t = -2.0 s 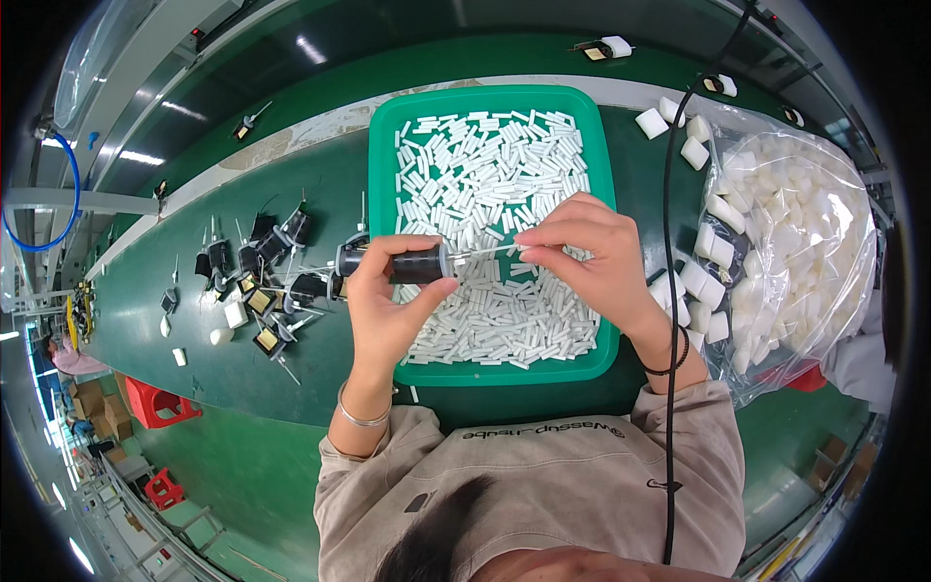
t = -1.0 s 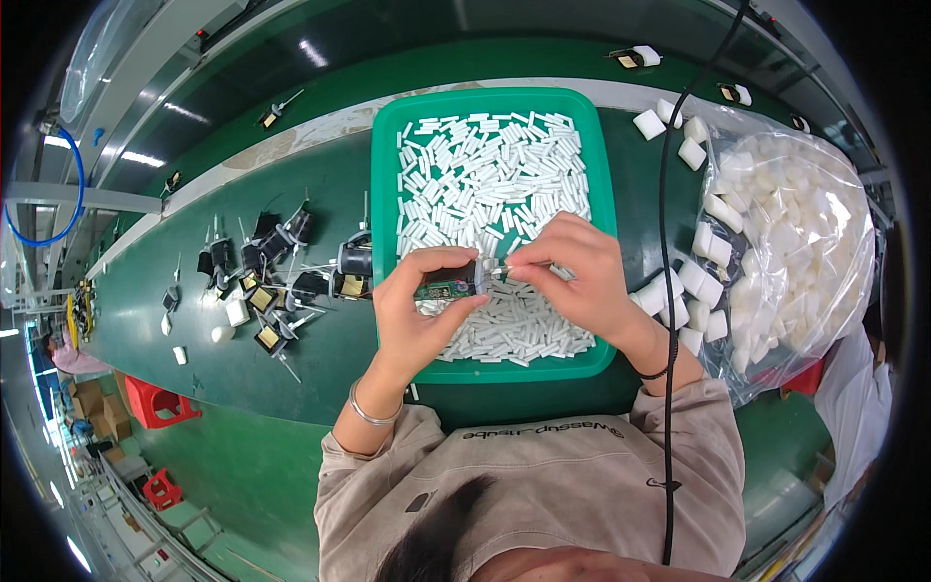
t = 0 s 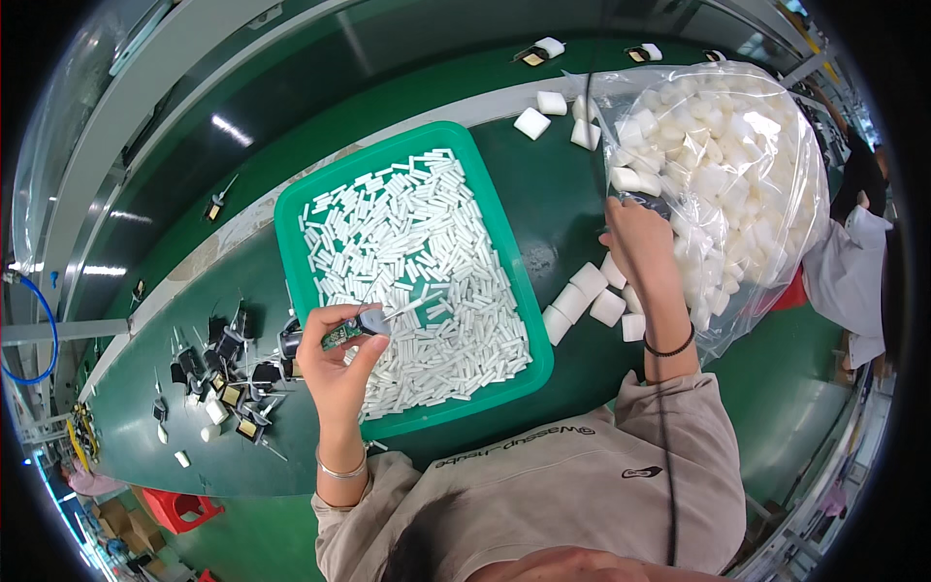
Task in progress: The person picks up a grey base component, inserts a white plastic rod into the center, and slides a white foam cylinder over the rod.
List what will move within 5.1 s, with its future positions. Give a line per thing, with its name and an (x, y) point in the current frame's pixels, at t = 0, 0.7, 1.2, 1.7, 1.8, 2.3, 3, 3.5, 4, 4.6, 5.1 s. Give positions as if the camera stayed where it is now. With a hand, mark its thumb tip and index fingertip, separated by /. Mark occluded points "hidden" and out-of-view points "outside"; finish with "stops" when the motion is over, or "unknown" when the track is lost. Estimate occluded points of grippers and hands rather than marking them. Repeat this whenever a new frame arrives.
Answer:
grey and black base component: (358, 326) (341, 330) (395, 310) (411, 331) (421, 333) (365, 118) (536, 58) stops
grey and black base component: (214, 208) (214, 208) (214, 208) (214, 208) (214, 208) (214, 208) (245, 177) (348, 331) (344, 338) (362, 349) (357, 316)
white foam cylinder: (621, 229) (621, 244) (435, 314) (421, 332) (434, 326) (376, 103) (487, 61) stops
small white plastic rod: hidden hidden hidden hidden hidden hidden hidden (439, 267) (437, 279) (409, 322) (387, 305)
left hand: (385, 330)/(357, 306) (368, 333)/(340, 311) (393, 334)/(376, 306) (423, 350)/(395, 321) (431, 346)/(407, 317) (381, 107)/(358, 107) (245, 139)/(262, 138) (387, 325)/(350, 285) (392, 337)/(344, 310) (409, 344)/(376, 319) (390, 326)/(354, 292)
right hand: (615, 222)/(619, 210) (625, 251)/(632, 224) (454, 315)/(455, 300) (437, 339)/(432, 303) (443, 334)/(439, 297) (443, 348)/(431, 324) (424, 325)/(432, 323) (442, 269)/(428, 253) (441, 282)/(427, 266) (435, 317)/(427, 307) (617, 231)/(630, 209)

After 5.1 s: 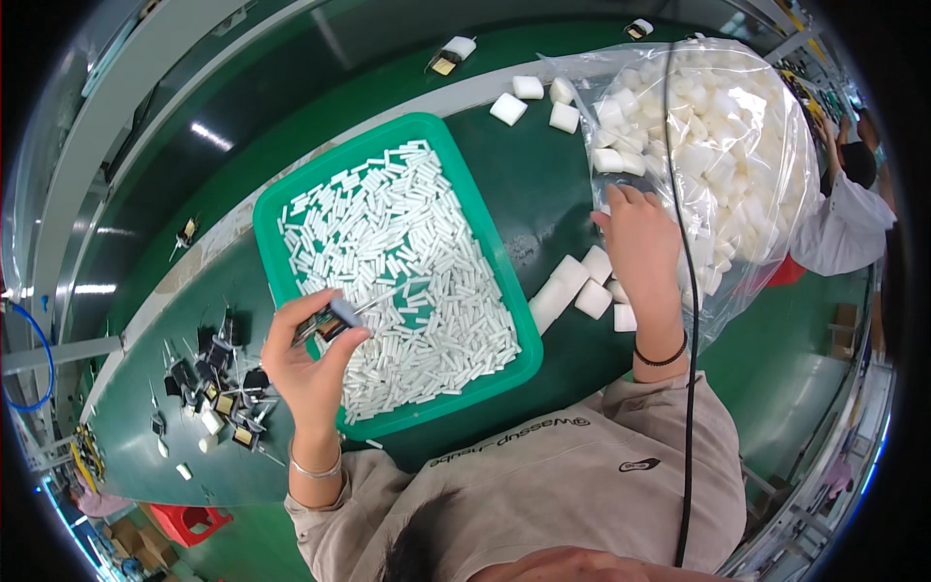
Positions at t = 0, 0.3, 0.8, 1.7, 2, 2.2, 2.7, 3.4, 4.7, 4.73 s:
grey and black base component: (333, 320) (327, 326) (299, 347) (383, 318) (341, 108) (324, 99) (502, 84) stops
white foam cylinder: (594, 223) (588, 224) (448, 246) (440, 298) (357, 105) (340, 94) (526, 37) stops
clear plastic bag of foam cylinders: (706, 160) (706, 160) (706, 160) (706, 160) (706, 160) (706, 160) (696, 165) (708, 162) (694, 137) (706, 140)
left hand: (370, 326)/(331, 295) (361, 331)/(319, 301) (372, 329)/(325, 297) (444, 312)/(413, 275) (345, 122)/(331, 108) (330, 103)/(307, 88) (548, 254)/(570, 234) (649, 286)/(674, 243) (721, 236)/(721, 198) (729, 237)/(729, 205)
right hand: (598, 214)/(609, 190) (595, 225)/(598, 210) (473, 244)/(464, 210) (455, 311)/(456, 252) (576, 268)/(590, 228) (602, 306)/(627, 267) (664, 335)/(685, 293) (721, 258)/(730, 253) (753, 278)/(768, 286) (746, 298)/(761, 311)

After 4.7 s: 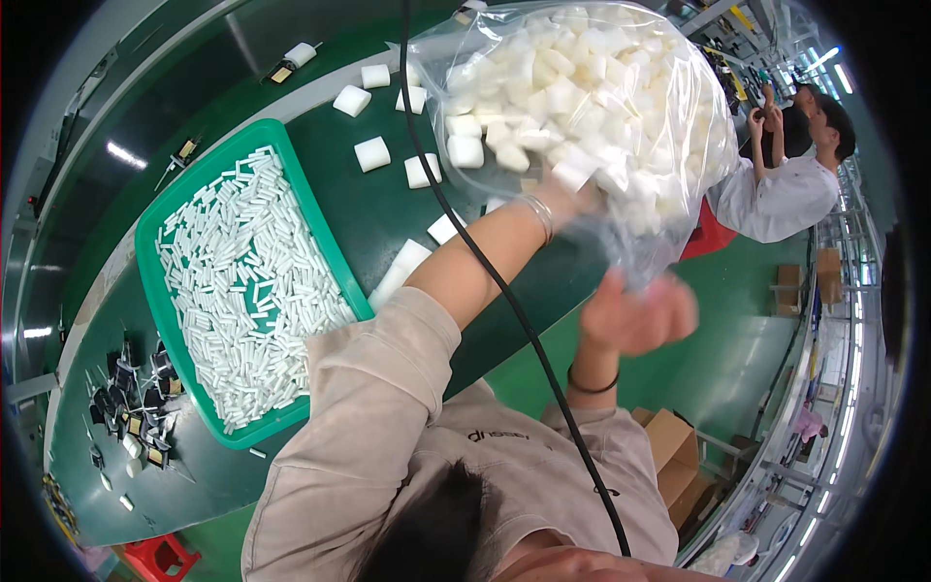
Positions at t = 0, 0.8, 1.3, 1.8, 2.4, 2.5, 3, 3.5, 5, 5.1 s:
grey and black base component: (185, 150) (185, 150) (185, 150) (185, 150) (185, 150) (185, 150) (231, 92) (104, 186) hidden hidden
clear plastic bag of foam cylinders: (589, 105) (584, 131) (587, 123) stops
bunch of grey and black base components: hidden (494, 208) (495, 206) (469, 164) (117, 340) (116, 343) stops
left hand: (619, 200)/(617, 167) (528, 205)/(550, 188) (482, 214)/(497, 190) (448, 184)/(491, 142) (120, 370)/(117, 288) (118, 382)/(116, 302) (243, 111)/(237, 83) (151, 155)/(156, 152) (423, 164)/(465, 145) (523, 157)/(554, 135)
right hand: (632, 259)/(651, 270) (554, 249)/(565, 196) (549, 202)/(560, 162) (512, 160)/(502, 155) (125, 346)/(120, 294) (124, 351)/(120, 296) (280, 67)/(274, 64) (352, 115)/(356, 78) (408, 290)/(433, 229) (385, 332)/(382, 271)

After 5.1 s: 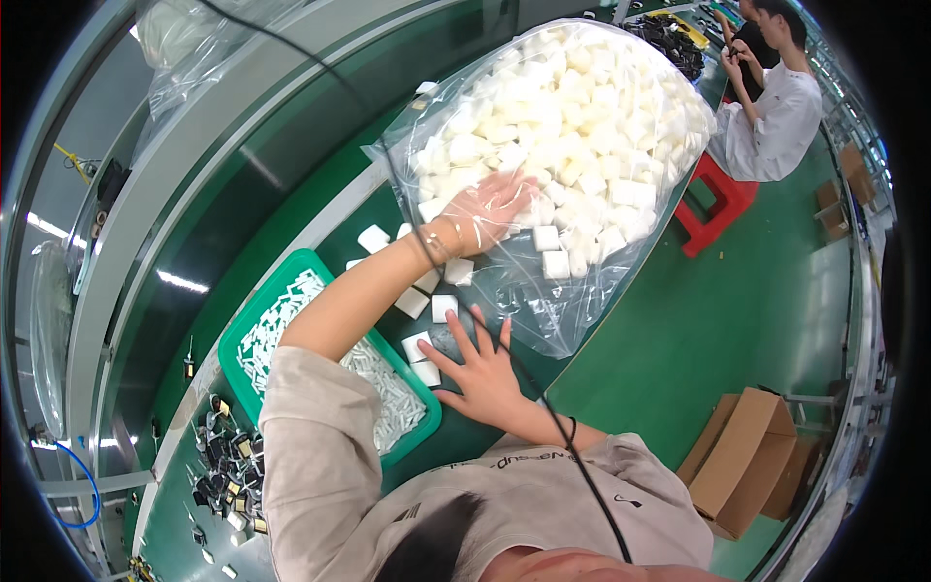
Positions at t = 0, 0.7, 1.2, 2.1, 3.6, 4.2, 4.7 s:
grey and black base component: (189, 367) (189, 367) (189, 367) (219, 316) (254, 423) (263, 410) (260, 413)
handful of white foam cylinders: (512, 189) (445, 253) (397, 269) (400, 258) (409, 260) (415, 266) (415, 266)
left hand: (513, 213)/(532, 184) (435, 270)/(445, 244) (285, 354)/(274, 324) (226, 305)/(214, 307) (259, 408)/(259, 393) (292, 401)/(264, 388) (298, 405)/(267, 395)
right hand: (441, 390)/(424, 343) (438, 359)/(421, 308) (393, 322)/(379, 288) (328, 311)/(319, 282) (407, 317)/(388, 294) (346, 367)/(342, 355) (314, 362)/(305, 354)

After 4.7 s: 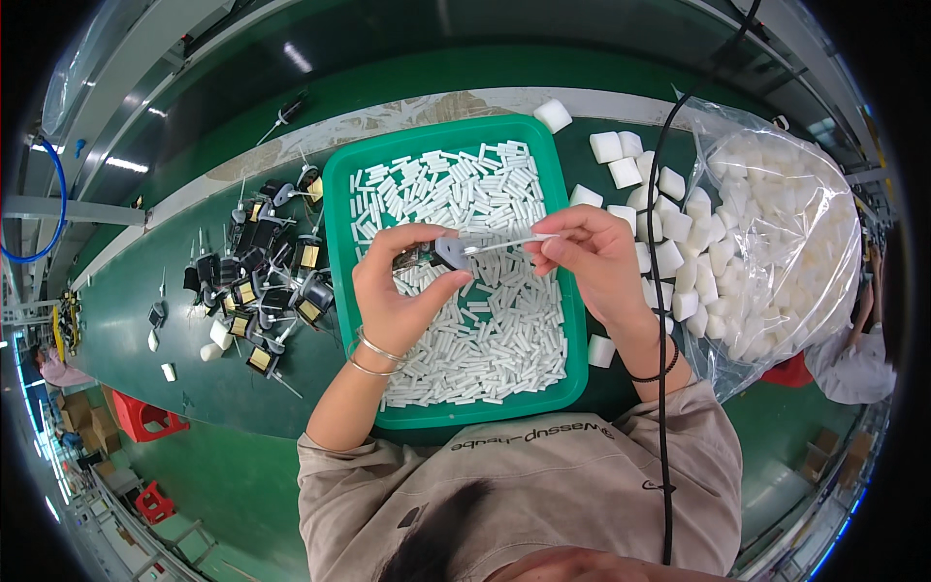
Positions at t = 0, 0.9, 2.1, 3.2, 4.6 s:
grey and black base component: (439, 255) (440, 259) (451, 250) (473, 263) (456, 124)
white foam cylinder: (585, 201) (585, 201) (578, 211) (543, 235) (486, 99)
small white plastic rod: (544, 237) (546, 239) (479, 245) (489, 251) hidden
left hand: (469, 268)/(436, 228) (462, 270)/(436, 237) (465, 261)/(450, 229) (471, 274)/(448, 235) (467, 124)/(442, 84)
right hand: (544, 241)/(537, 222) (543, 243)/(535, 226) (590, 222)/(593, 194) (542, 243)/(541, 208) (567, 209)/(596, 159)

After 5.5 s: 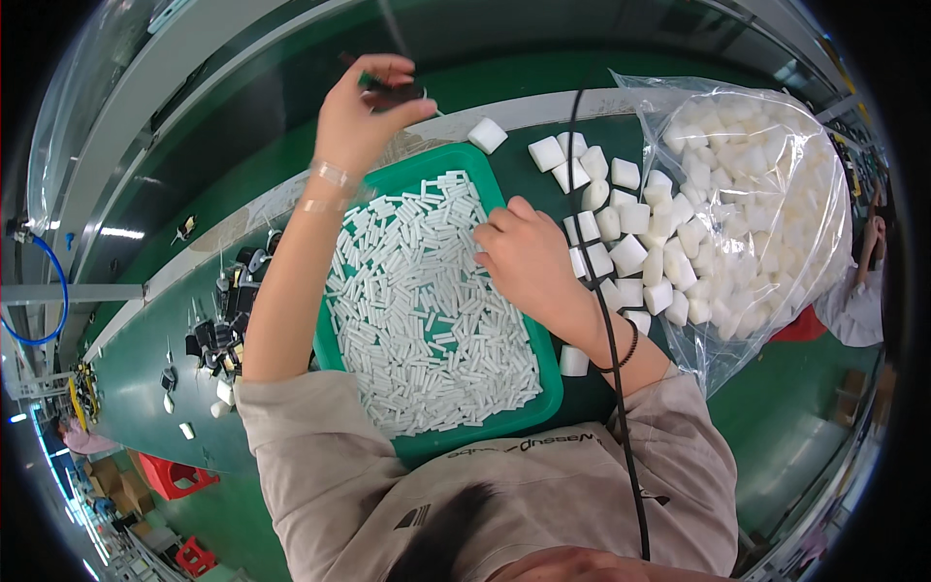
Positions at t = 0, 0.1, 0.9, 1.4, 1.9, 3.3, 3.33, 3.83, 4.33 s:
grey and black base component: (393, 97) (363, 152) (346, 307) (375, 308) (386, 341) (359, 302) (359, 303) (361, 334) (376, 220)
white foam cylinder: (547, 153) (547, 153) (547, 153) (547, 153) (547, 153) (557, 186) (555, 185) (438, 303) (434, 195)
small white plastic rod: hidden hidden (463, 282) (441, 293) (442, 319) (409, 285) (409, 286) (418, 308) hidden
left hand: (427, 107)/(405, 74) (414, 168)/(389, 131) (373, 305)/(367, 272) (415, 316)/(393, 267) (432, 339)/(412, 304) (405, 300)/(375, 261) (405, 300)/(375, 262) (423, 335)/(380, 298) (429, 216)/(420, 184)
right hand: (498, 248)/(493, 237) (503, 249)/(499, 239) (468, 285)/(462, 265) (467, 287)/(460, 280) (466, 306)/(461, 296) (572, 183)/(550, 164) (573, 186)/(553, 164) (457, 310)/(455, 285) (462, 248)/(481, 191)

